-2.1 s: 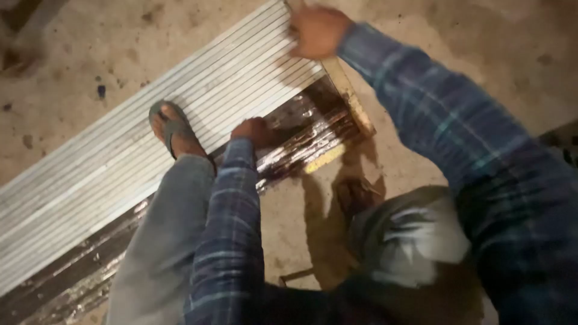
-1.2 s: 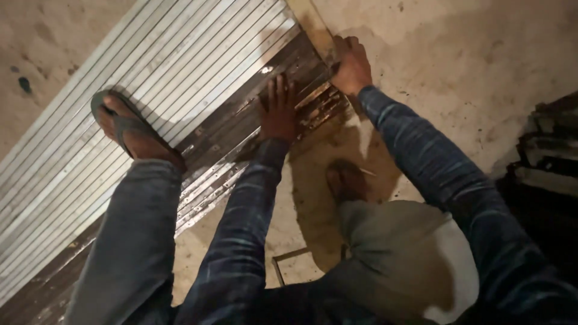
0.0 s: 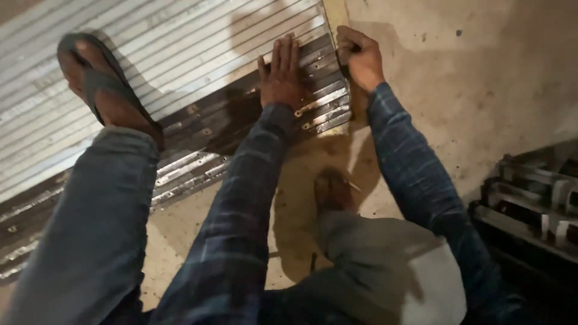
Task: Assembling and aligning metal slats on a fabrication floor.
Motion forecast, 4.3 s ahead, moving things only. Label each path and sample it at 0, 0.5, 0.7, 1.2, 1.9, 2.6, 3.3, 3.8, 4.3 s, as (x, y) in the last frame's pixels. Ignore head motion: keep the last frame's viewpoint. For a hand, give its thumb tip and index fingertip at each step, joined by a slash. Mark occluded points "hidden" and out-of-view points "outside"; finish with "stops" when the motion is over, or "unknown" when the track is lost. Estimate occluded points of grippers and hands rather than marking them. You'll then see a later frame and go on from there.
yellow metal frame bar: (336, 18) (344, 50) (348, 62) (334, 15) (330, 57) (341, 62) (348, 69) (354, 71) (355, 61)
left hand: (307, 85)/(295, 38) (310, 95)/(290, 41) (307, 87)/(291, 45) (312, 111)/(292, 55) (325, 162)/(319, 118) (322, 155)/(322, 109) (318, 143)/(324, 124) (319, 144)/(328, 128) (320, 155)/(327, 129)
right hand: (342, 50)/(338, 29) (337, 34)/(332, 23) (323, 27)/(328, 22) (313, 36)/(323, 33) (345, 106)/(358, 92) (340, 84)/(356, 57) (343, 94)/(359, 69) (352, 99)/(369, 74) (352, 90)/(371, 64)

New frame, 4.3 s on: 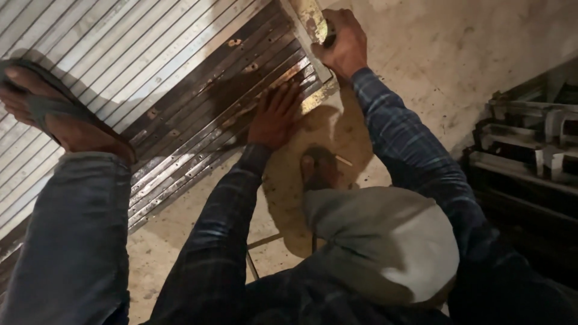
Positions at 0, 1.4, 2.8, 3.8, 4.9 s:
yellow metal frame bar: (309, 14) outside outside (301, 9) (300, 4)
left hand: (301, 122)/(301, 94) (304, 117)/(300, 87) (304, 121)/(304, 93) (297, 126)/(308, 102) (304, 122)/(287, 85)
right hand: (315, 46)/(326, 13) outside (304, 30)/(305, 2) (315, 29)/(311, 4) (315, 27)/(314, 0)

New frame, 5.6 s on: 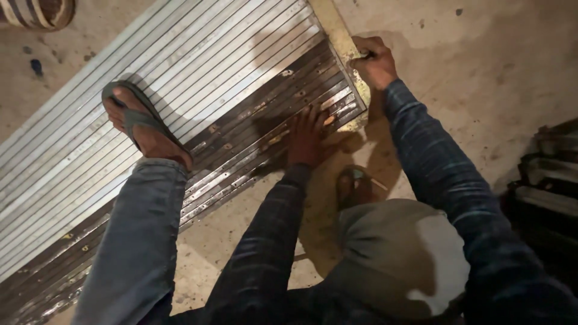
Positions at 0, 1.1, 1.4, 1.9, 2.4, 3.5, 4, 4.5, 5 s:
yellow metal frame bar: (334, 27) (330, 36) (327, 27) (345, 44) (319, 35) (324, 48) (332, 45) (342, 42) (351, 39)
left hand: (341, 145)/(325, 110) (335, 154)/(326, 117) (337, 150)/(324, 111) (335, 158)/(326, 120) (326, 149)/(318, 117) (101, 126)/(96, 108) (329, 162)/(327, 126) (291, 167)/(291, 139) (301, 144)/(288, 127)
right hand: (350, 64)/(353, 42) outside outside outside (333, 39)/(333, 29) (335, 52)/(336, 42) unknown

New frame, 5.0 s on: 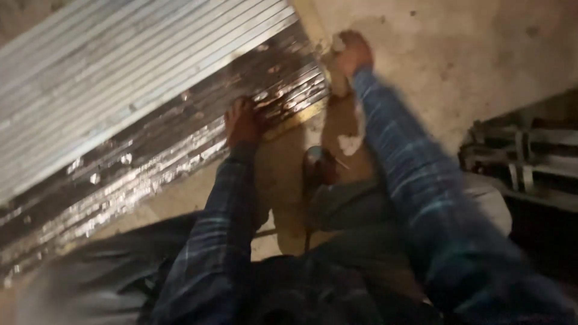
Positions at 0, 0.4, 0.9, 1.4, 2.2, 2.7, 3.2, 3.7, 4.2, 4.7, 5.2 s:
yellow metal frame bar: (312, 23) (318, 37) (317, 46) (313, 47) (316, 48) (315, 39) (307, 31) (303, 35) (305, 25) (309, 36) (303, 30)
left hand: (267, 121)/(254, 104) (271, 126)/(248, 91) (276, 120)/(252, 86) (270, 118)/(253, 86) (267, 113)/(253, 83) (263, 111)/(254, 84) (232, 102)/(201, 85) (240, 99)/(211, 83) (262, 112)/(227, 80) (267, 116)/(232, 79) (265, 127)/(236, 90)
right hand: (327, 62)/(341, 42) (303, 107)/(345, 88) (297, 107)/(326, 84) (318, 99)/(322, 96) (326, 95)/(326, 91) (316, 89)/(326, 83) (333, 96)/(340, 87) (324, 99)/(327, 90) (331, 91)/(342, 80) (338, 91)/(341, 80) (335, 101)/(340, 88)

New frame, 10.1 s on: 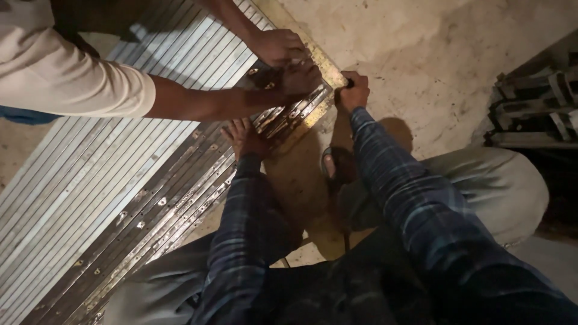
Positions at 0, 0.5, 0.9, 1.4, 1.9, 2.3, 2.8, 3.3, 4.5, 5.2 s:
yellow metal frame bar: (294, 27) (297, 34) (295, 33) (298, 38) (291, 33) (299, 38) (296, 37) (291, 29) (288, 38) (285, 30)
left hand: (281, 141)/(240, 113) (276, 139)/(249, 113) (281, 139)/(262, 120) (276, 137)/(264, 124) (283, 137)/(276, 121) (283, 138)/(277, 129) (274, 140)/(262, 131) (274, 140)/(260, 126) (282, 143)/(271, 117) (295, 150)/(288, 124)
right hand: (342, 88)/(343, 74) (344, 88)/(342, 75) (343, 87)/(343, 73) (341, 87)/(343, 74) (344, 86)/(341, 73) (343, 86)/(342, 73) (340, 88)/(340, 75) (340, 91)/(339, 76) (335, 93)/(337, 78) (328, 86)/(336, 72)

